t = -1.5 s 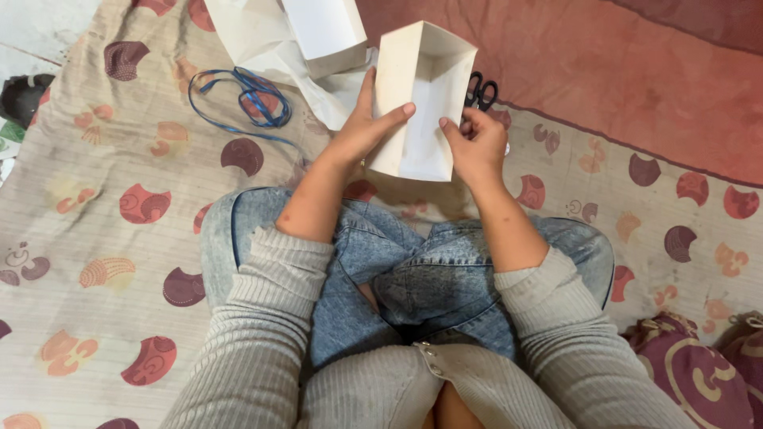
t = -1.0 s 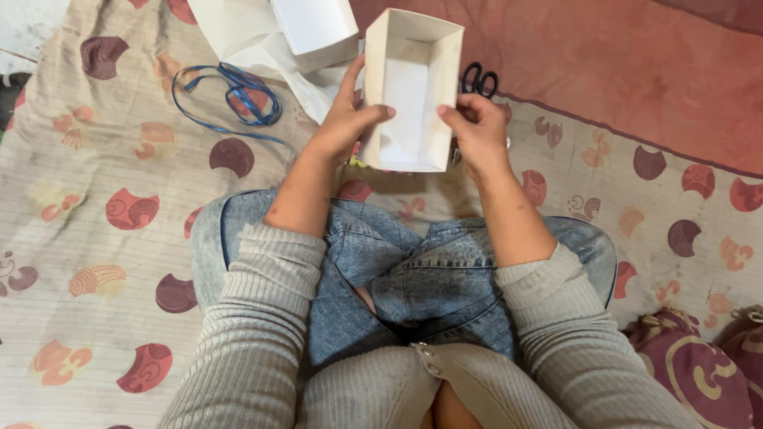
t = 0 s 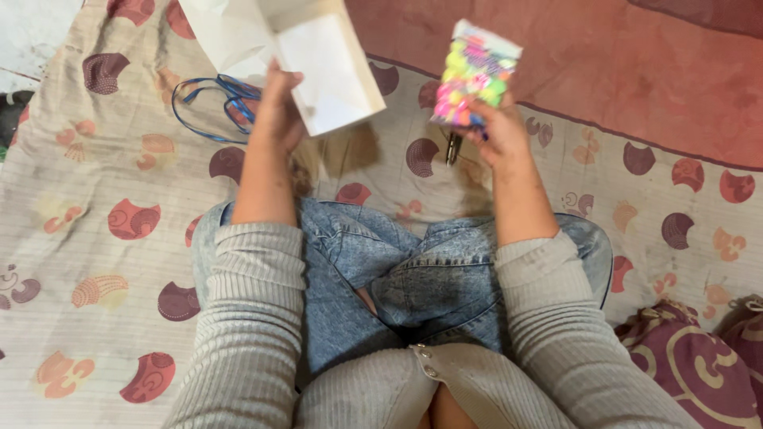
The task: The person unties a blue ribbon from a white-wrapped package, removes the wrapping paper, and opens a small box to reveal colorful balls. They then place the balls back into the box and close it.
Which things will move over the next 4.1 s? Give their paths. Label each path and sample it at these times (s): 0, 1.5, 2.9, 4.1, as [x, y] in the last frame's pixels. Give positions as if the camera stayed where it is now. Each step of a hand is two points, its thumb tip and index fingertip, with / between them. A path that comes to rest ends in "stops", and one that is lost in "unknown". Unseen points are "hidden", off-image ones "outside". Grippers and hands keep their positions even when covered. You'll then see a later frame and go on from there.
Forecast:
open white box base: [325, 66] [381, 108] stops
packet of colorful balls: [476, 77] [381, 104] [365, 126] [365, 126]
left hand: [298, 80]/[295, 47] [357, 124]/[354, 115] [369, 148]/[363, 134] [274, 43]/[277, 30]
right hand: [468, 102]/[476, 85] [397, 128]/[409, 90] [401, 150]/[400, 98] [448, 83]/[443, 72]

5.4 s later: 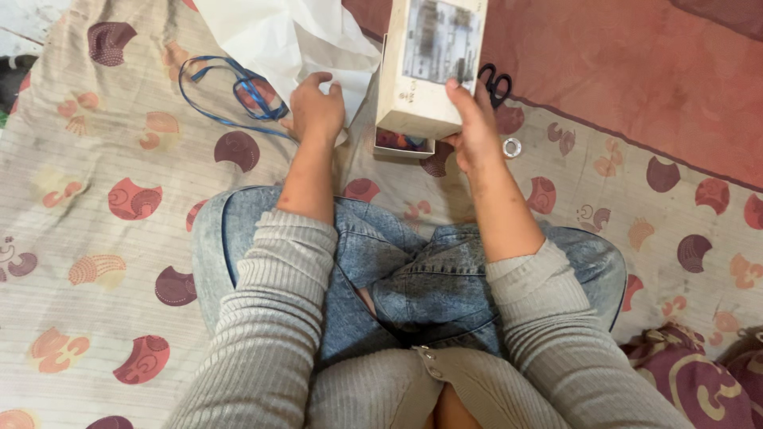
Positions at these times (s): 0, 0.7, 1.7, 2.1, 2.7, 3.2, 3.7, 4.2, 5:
cream box lid with label: [430, 62] [416, 82] [434, 80] [525, 74] [557, 50] stops
white wrapping sheet: [290, 48] [288, 50] [293, 52] [338, 58] [354, 68] [366, 66] [361, 71] [375, 68] [366, 78]
left hand: [337, 85]/[329, 77] [366, 73]/[336, 77] [326, 117]/[321, 77] [365, 130]/[392, 98] [399, 153]/[426, 130] [375, 104]/[359, 90] [348, 69]/[347, 48] [280, 59]/[276, 45] [282, 60]/[240, 17]
right hand: [456, 82]/[455, 73] [427, 111]/[445, 98] [442, 111]/[433, 107] [537, 87]/[521, 81] [444, 113]/[440, 104] [442, 105]/[436, 90] [442, 110]/[427, 96] [475, 110]/[472, 92] [470, 123]/[474, 95]

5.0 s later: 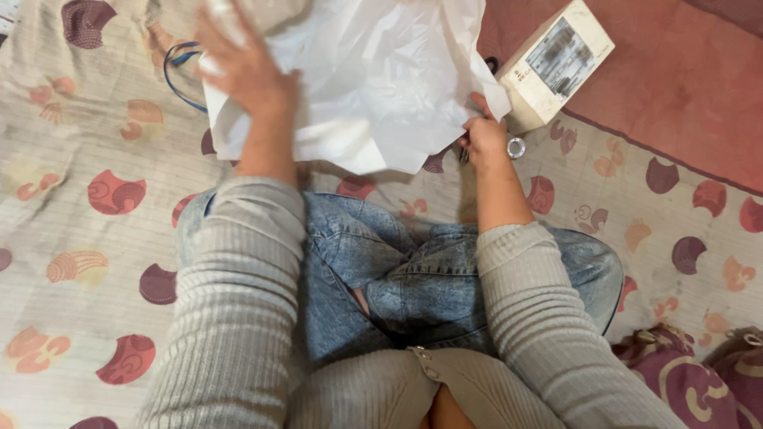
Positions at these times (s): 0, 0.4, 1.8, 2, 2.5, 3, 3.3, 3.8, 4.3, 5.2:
cream box lid with label: [554, 66] [554, 66] [554, 66] [554, 66] [554, 66] [554, 66] [554, 66] [531, 68] [546, 71] [366, 48]
white wrapping sheet: [364, 81] [369, 84] [379, 65] [363, 61] [378, 61] [364, 44] [351, 32] [345, 33] [361, 47] [344, 62]
left hand: [276, 60]/[232, 16] [250, 25]/[237, 16] [340, 75]/[305, 28] [330, 58]/[308, 33] [326, 31]/outside [334, 40]/outside [324, 51]/outside [387, 180]/[377, 137] [400, 204]/[408, 171] [413, 203]/[420, 167]
right hand: [466, 124]/[471, 96] [462, 62]/[468, 42] outside outside outside unknown

